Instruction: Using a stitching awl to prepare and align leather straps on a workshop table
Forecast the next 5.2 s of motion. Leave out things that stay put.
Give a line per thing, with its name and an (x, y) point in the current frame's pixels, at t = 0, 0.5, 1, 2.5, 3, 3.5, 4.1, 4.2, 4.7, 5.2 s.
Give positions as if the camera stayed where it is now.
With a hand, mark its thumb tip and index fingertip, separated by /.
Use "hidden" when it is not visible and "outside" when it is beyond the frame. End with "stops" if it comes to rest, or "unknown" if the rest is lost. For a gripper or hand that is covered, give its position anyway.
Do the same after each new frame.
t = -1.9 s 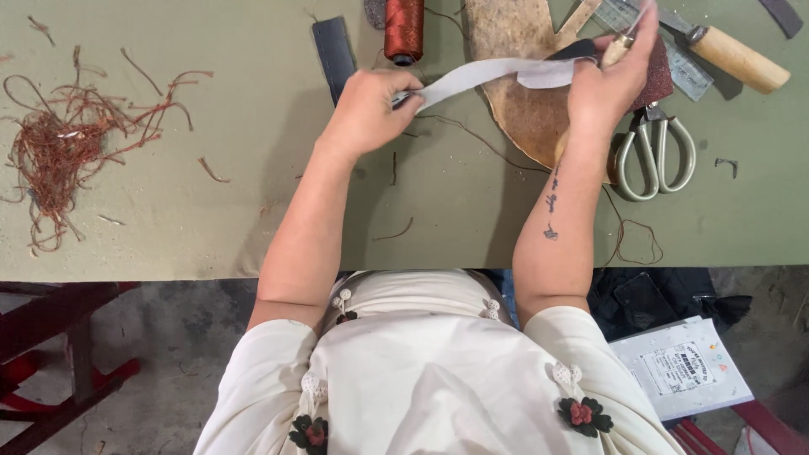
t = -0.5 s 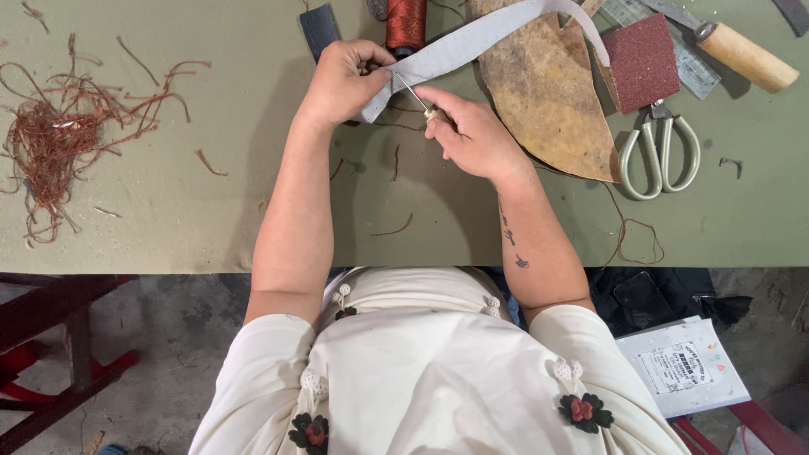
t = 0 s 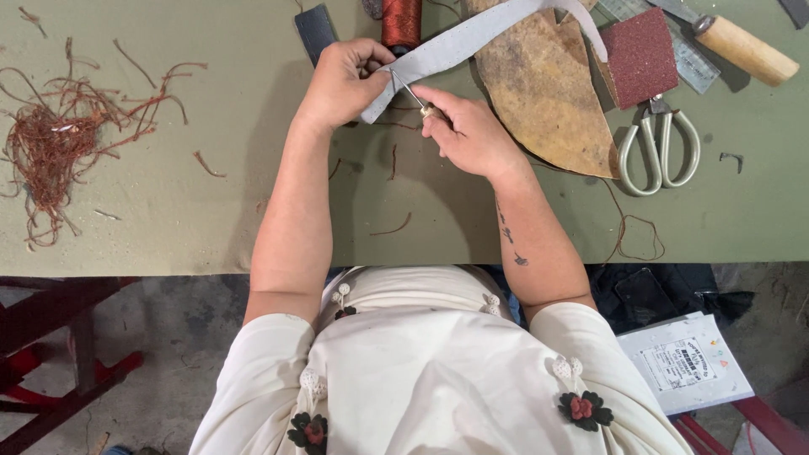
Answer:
black leather strap with gray backing: (434, 56) (446, 52) (453, 58) (451, 74) (454, 76) (465, 72) (441, 71) (439, 69) (453, 70) (450, 69)
stitching awl with wooden handle: (426, 110) (422, 106) (431, 82) (414, 101) (419, 103) (428, 88) (415, 97) (414, 99) (426, 91) (423, 91)
left hand: (381, 78)/(395, 71) (394, 58)/(396, 63) (416, 77)/(405, 39) unknown
right hand: (440, 120)/(414, 90) (420, 114)/(409, 85) (429, 91)/(422, 60) (419, 109)/(398, 104) (420, 107)/(403, 91) (425, 94)/(414, 70) (412, 104)/(405, 83) (414, 106)/(403, 86) (420, 93)/(409, 80) (420, 94)/(408, 84)

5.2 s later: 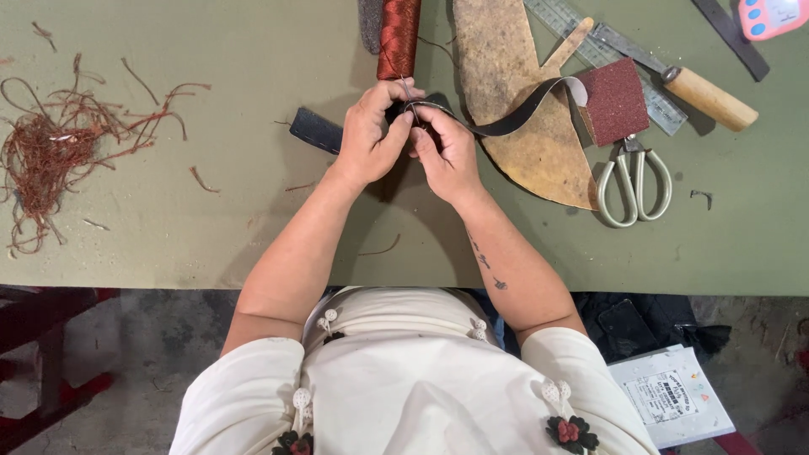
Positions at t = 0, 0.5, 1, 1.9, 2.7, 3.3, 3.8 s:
black leather strap with gray backing: (442, 106) (440, 104) (446, 102) (431, 90) (429, 91) (429, 87) (423, 87)
left hand: (403, 113)/(407, 101) (403, 104)/(404, 102) (394, 100)/(400, 98) (380, 89)/(385, 95) (372, 92)/(378, 89) (384, 91)/(385, 90) (374, 86)/(376, 96)

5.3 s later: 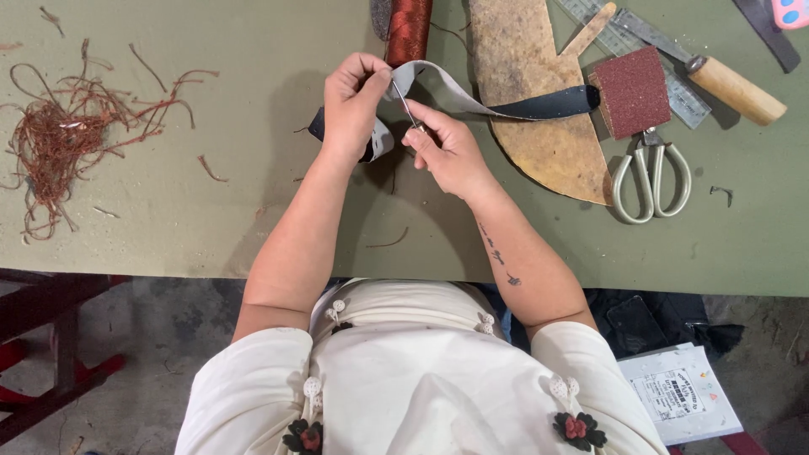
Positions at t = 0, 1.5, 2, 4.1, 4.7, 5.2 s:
black leather strap with gray backing: (432, 70) (418, 54) (429, 54) (430, 64) (428, 64) (390, 64)
left hand: (386, 71)/(389, 79) (389, 74)/(388, 83) (393, 76)/(407, 77) (389, 80)/(402, 78) (374, 69)/(383, 62) (344, 56)/(333, 77)

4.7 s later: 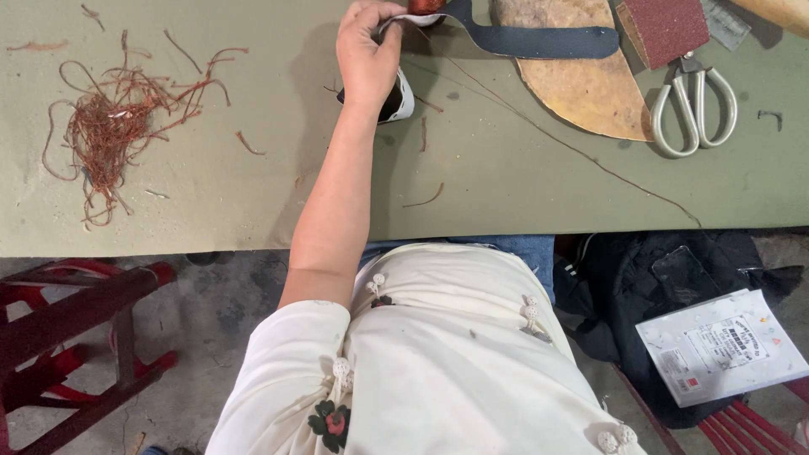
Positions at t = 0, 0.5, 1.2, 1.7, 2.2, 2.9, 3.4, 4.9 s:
black leather strap with gray backing: (449, 10) (410, 16) (389, 6) (438, 33) (484, 45) (418, 75) (416, 69) (464, 88)
stitching awl with wooden handle: hidden hidden (649, 165) (481, 56) (539, 37) (553, 29) stops
long reddish-brown stitching thread: (569, 145) (569, 145) (569, 145) (569, 145) (569, 145) (418, 180) (466, 160) (466, 160)
left hand: (395, 24)/(404, 14) (365, 15)/(356, 36) (365, 18)/outside (432, 51)/outside (478, 91)/(461, 12) (307, 170)/(313, 140) (296, 187)/(273, 119) (424, 180)/(449, 157)

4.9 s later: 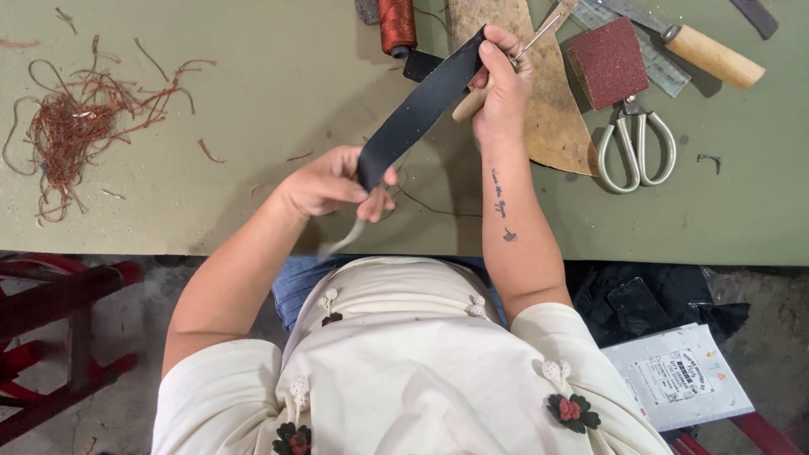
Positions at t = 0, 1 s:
black leather strap with gray backing: (415, 116) (408, 68)
stitching awl with wooden handle: (506, 68) (484, 65)
left hand: (365, 201)/(392, 181) (386, 95)/(391, 72)
right hand: (483, 44)/(487, 33) (458, 51)/(466, 16)

